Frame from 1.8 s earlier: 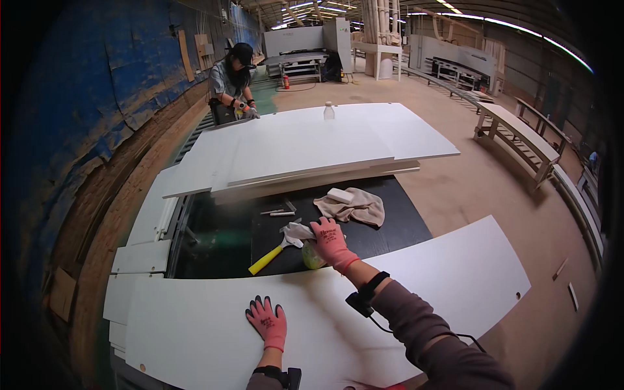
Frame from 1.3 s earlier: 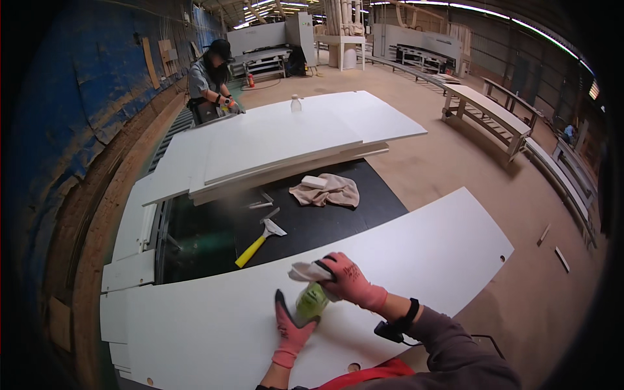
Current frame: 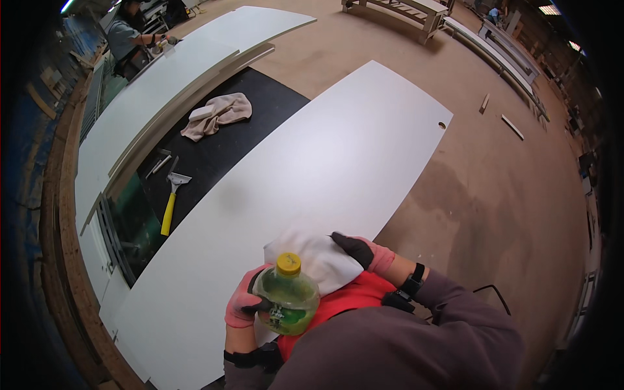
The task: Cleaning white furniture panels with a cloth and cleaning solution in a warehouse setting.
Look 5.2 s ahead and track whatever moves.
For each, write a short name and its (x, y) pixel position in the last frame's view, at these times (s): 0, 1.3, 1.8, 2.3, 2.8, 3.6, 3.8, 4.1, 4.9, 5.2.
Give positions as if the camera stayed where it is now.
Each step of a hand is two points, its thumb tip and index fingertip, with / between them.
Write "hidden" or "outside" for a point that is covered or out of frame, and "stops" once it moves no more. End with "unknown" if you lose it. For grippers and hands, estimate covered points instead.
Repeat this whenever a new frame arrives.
green plastic bottle with yellow cap: (287, 297) (272, 258) (279, 265) (295, 225) (297, 212) (295, 217) (293, 206) (282, 179) (198, 153) (205, 145)
white wiping cloth: (314, 259) (352, 218) (386, 169) (345, 224) (340, 229) (342, 220) (338, 224) (366, 207) (335, 257) (386, 196)
left hand: (255, 299)/(282, 268) (260, 265)/(265, 236) (270, 268)/(270, 246) (295, 240)/(297, 219) (299, 226)/(308, 212) (292, 227)/(298, 217) (292, 216)/(296, 203) (273, 195)/(262, 168) (185, 164)/(177, 158) (195, 151)/(188, 148)
right hand: (327, 237)/(305, 242) (352, 239)/(348, 213) (376, 176)/(382, 160) (358, 209)/(340, 213) (358, 212)/(335, 213) (358, 209)/(336, 214) (354, 207)/(328, 212) (380, 202)/(358, 210) (341, 260)/(333, 239) (377, 212)/(386, 188)

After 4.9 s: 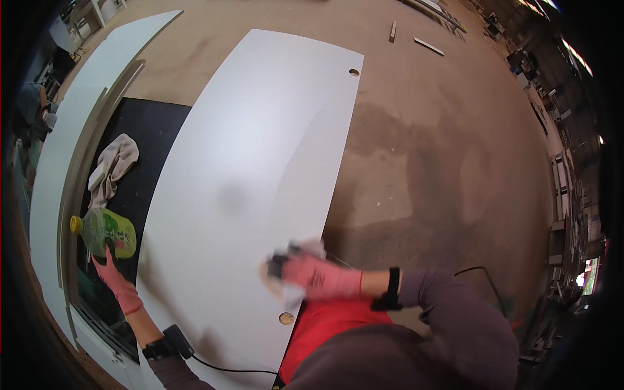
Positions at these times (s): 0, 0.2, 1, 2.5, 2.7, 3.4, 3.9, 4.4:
green plastic bottle with yellow cap: (106, 233) (110, 218) stops
white wiping cloth: (291, 273) (316, 182) (296, 248) (367, 57) (380, 51) (227, 57) (335, 61) (318, 56)
left hand: (105, 246)/(96, 242) (107, 225)/(101, 223) (116, 255)/(104, 254) (178, 140)/(168, 140) (171, 147)/(161, 147) (179, 148)/(169, 148) (180, 143)/(170, 142) (182, 144)/(172, 142)
right hand: (298, 272)/(279, 255) (314, 204)/(312, 173) (301, 262)/(290, 233) (366, 55)/(365, 59) (380, 48)/(373, 54) (218, 65)/(222, 50) (332, 68)/(333, 53) (321, 66)/(315, 50)

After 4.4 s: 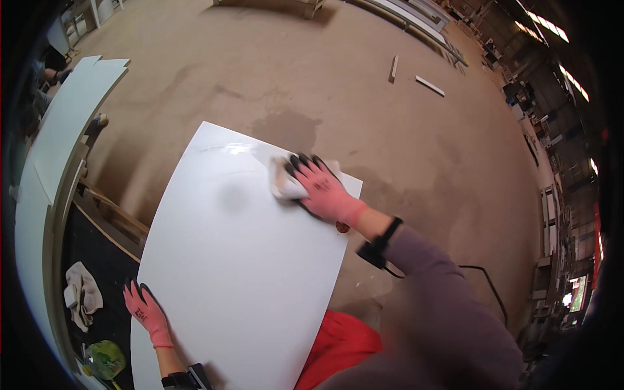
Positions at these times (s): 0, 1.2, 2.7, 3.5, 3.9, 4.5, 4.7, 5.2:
white wiping cloth: (295, 178) (314, 195) (203, 273) (269, 163) (322, 187) (164, 222) (145, 311) (148, 290)
left hand: (142, 289)/(132, 282) (151, 296)/(137, 293) (148, 290)/(134, 287) (147, 286)/(134, 284) (148, 290)/(135, 289) (139, 333)/(128, 326) outside/(157, 389) outside
right hand: (298, 196)/(293, 167) (333, 190)/(292, 184) (207, 286)/(184, 273) (296, 181)/(271, 155) (342, 196)/(309, 175) (175, 243)/(160, 216) (154, 326)/(138, 301) (154, 305)/(146, 280)

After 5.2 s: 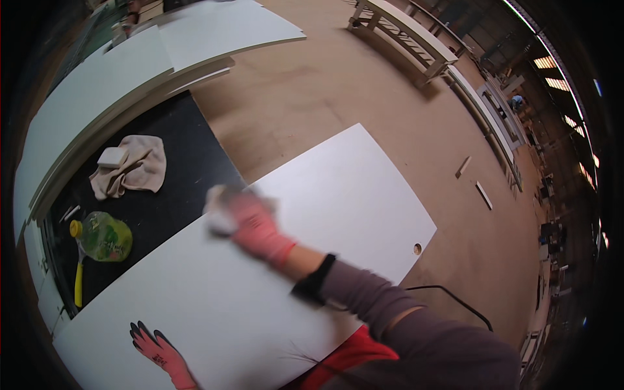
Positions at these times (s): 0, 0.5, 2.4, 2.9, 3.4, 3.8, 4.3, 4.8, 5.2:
green plastic bottle with yellow cap: (102, 237) (102, 237) (102, 237) (102, 237) (102, 237) (102, 237) (108, 233) (111, 274) (103, 292)
white wiping cloth: (230, 211) (348, 151) (184, 253) (86, 363) (155, 282) (271, 202) (215, 260) (265, 216) (252, 216)
left hand: (154, 335)/(138, 324) (161, 335)/(143, 324) outside outside outside/(99, 389) unknown
right hand: (226, 226)/(234, 201) (340, 164)/(349, 144) (192, 268)/(193, 248) (93, 376)/(81, 359) (152, 298)/(155, 275) (255, 207)/(276, 187) (208, 280)/(209, 252) (252, 230)/(265, 206) (242, 229)/(250, 203)

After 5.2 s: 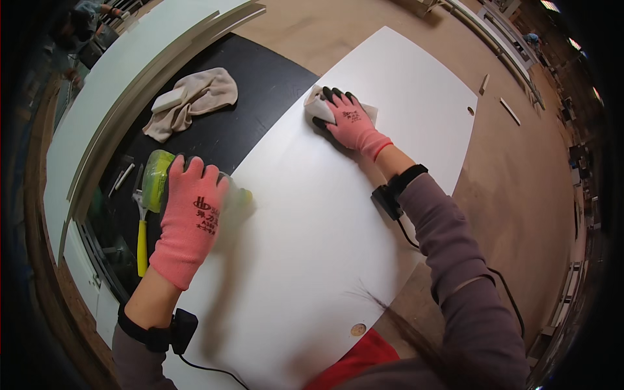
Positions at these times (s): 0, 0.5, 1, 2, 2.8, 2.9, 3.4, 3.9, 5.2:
green plastic bottle with yellow cap: (195, 190) (138, 293) (142, 386) outside outside outside outside outside outside
white wiping cloth: (331, 110) (243, 200) (186, 376) (299, 157) (139, 372) outside (133, 364) (136, 368) outside
left hand: (204, 205)/(218, 186) (153, 298)/(148, 279) outside outside outside outside outside outside outside
right hand: (325, 124)/(326, 101) (240, 227)/(232, 195) (190, 389)/(173, 375) (297, 174)/(302, 144) (150, 380)/(137, 370) outside (144, 374)/(132, 364) (146, 376)/(133, 366) outside

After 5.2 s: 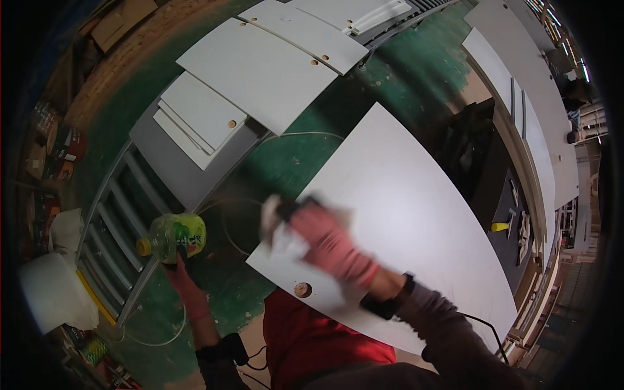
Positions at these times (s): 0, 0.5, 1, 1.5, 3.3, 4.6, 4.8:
green plastic bottle with yellow cap: (175, 237) (198, 198) (234, 167) (235, 162) (285, 154) (226, 109) (259, 102)
white wiping cloth: (293, 222) (276, 236) (476, 295) (450, 196) (453, 316) (412, 291) (436, 348)
left hand: (175, 253)/(166, 245) (203, 229)/(186, 215) (239, 186)/(223, 169) (235, 184)/(215, 161) (289, 178)/(283, 167) (208, 124)/(212, 101) (234, 116)/(241, 94)
right hand: (301, 249)/(290, 212) (266, 252)/(261, 222) (476, 296)/(482, 299) (440, 188)/(452, 183) (446, 301)/(453, 303) (399, 282)/(423, 281) (427, 339)/(435, 346)

